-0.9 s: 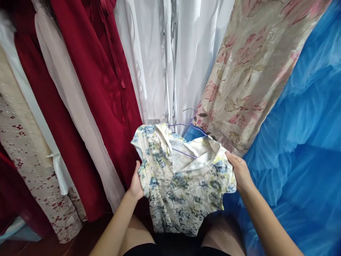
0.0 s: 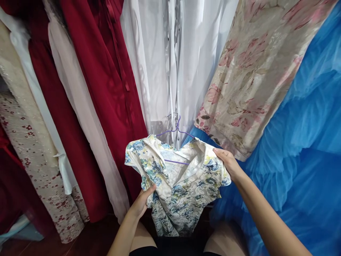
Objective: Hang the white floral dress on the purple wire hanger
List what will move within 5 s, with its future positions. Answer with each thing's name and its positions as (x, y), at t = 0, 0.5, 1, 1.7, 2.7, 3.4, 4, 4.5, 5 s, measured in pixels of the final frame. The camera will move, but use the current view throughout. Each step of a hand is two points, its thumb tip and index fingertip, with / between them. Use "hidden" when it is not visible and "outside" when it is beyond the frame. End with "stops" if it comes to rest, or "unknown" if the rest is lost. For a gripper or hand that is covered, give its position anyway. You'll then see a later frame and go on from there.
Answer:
white floral dress: (177, 188) (176, 189) (180, 181) (180, 183) (182, 183) stops
left hand: (154, 183)/(156, 176) (161, 193)/(159, 187) (174, 201)/(172, 193) (171, 202)/(165, 195) (183, 200)/(181, 193) (184, 203)/(186, 196) (189, 204)/(188, 196) (187, 205)/(188, 196) (183, 202)/(182, 191)
right hand: (212, 150)/(211, 154) (209, 170)/(208, 170) (184, 188)/(184, 193) (185, 192)/(183, 203) (183, 193)/(184, 205) (184, 196)/(187, 201) (189, 195)/(191, 198) (190, 196)/(189, 194) (184, 192)/(182, 192)

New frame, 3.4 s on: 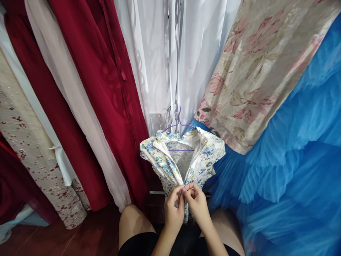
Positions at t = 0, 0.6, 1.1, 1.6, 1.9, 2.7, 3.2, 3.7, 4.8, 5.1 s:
white floral dress: (182, 175) (183, 175) (183, 176) (182, 174) (181, 170) (180, 173) (180, 169) (181, 171) (191, 171) (201, 178)
left hand: (182, 194)/(185, 188) (187, 196)/(187, 188) (185, 196)/(186, 188) (181, 193)/(181, 184) (182, 195)/(180, 187) (172, 157)/(173, 149) (177, 139)/(179, 141) (176, 136)/(177, 139) unknown
right hand: (183, 188)/(186, 192) (187, 187)/(189, 190) (188, 188)/(188, 186) (183, 184)/(180, 184) (185, 175)/(182, 174) (184, 142)/(181, 142) (181, 145)/(182, 147) (182, 145)/(178, 145) (185, 172)/(186, 174) (203, 185)/(204, 188)

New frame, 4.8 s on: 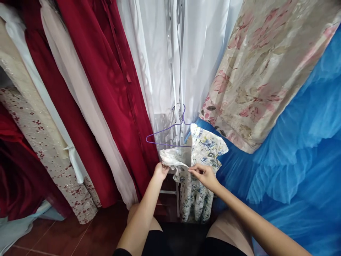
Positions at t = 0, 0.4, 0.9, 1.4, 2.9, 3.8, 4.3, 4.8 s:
white floral dress: (196, 171) (206, 178) (196, 200) (193, 192) (172, 171) (193, 172) (187, 173) (184, 176)
right hand: (190, 171)/(190, 173) (209, 185)/(210, 188) (189, 187)/(186, 181) (202, 182)/(204, 182) (191, 152)/(190, 153) (221, 138)/(220, 131) (223, 132)/(214, 138) (222, 144)/(207, 146)

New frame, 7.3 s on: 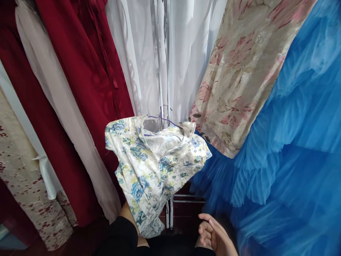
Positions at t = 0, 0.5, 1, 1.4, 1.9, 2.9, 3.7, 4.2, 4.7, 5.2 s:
white floral dress: hidden hidden (162, 186) (160, 186) (163, 186) (164, 179) (164, 175) (160, 165) (173, 183) (174, 206)
right hand: (209, 217)/(200, 217) (204, 216)/(195, 217) (191, 205)/(189, 217) (168, 185)/(171, 194) (173, 189)/(176, 202) (170, 145)/(168, 151) (169, 147)/(167, 154) (163, 160)/(164, 169) (170, 179)/(171, 189) (178, 190)/(180, 200)

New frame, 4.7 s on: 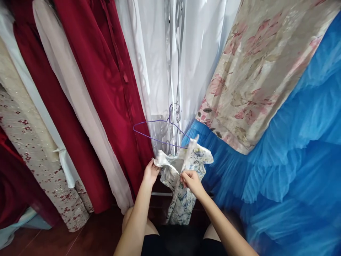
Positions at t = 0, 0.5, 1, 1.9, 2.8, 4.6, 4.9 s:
white floral dress: (184, 176) (187, 199) (216, 196) (192, 169) (172, 163) (183, 176) (178, 170)
purple wire hanger: (167, 132) (173, 135) (173, 135) (173, 135) (172, 130) (189, 134) (179, 129)
left hand: (157, 158)/(157, 160) (197, 171)/(199, 171) (202, 204)/(201, 189) (180, 174)/(177, 179) (139, 135)/(144, 133) (153, 168)/(164, 168) (160, 179)/(161, 173)
right hand: (180, 173)/(182, 182) (191, 184)/(192, 193) (210, 175)/(218, 181) (197, 134)/(197, 134) (194, 136)/(190, 135) (229, 145)/(222, 145) (220, 134)/(214, 136)

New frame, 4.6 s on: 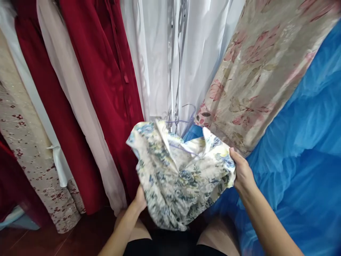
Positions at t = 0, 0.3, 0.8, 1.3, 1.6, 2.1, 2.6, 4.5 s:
white floral dress: (178, 179) (174, 173) (171, 180) (172, 180) (173, 180) (176, 181) (180, 177) (191, 179)
purple wire hanger: (186, 137) (177, 132) (179, 141) (179, 140) (179, 140) (179, 140) (179, 140) (175, 142)
left hand: (149, 170)/(160, 171) (156, 181)/(156, 175) (160, 192)/(158, 186) (163, 197)/(158, 186) (165, 197)/(161, 187) (157, 193)/(148, 187) (182, 192)/(183, 192) (161, 176)/(161, 176)
right hand: (226, 150)/(219, 150) (217, 139)/(212, 140) (215, 181)/(213, 181) (181, 180)/(182, 191) (179, 179)/(181, 185) (183, 186)/(186, 196) (181, 182)/(185, 192) (210, 187)/(210, 193)

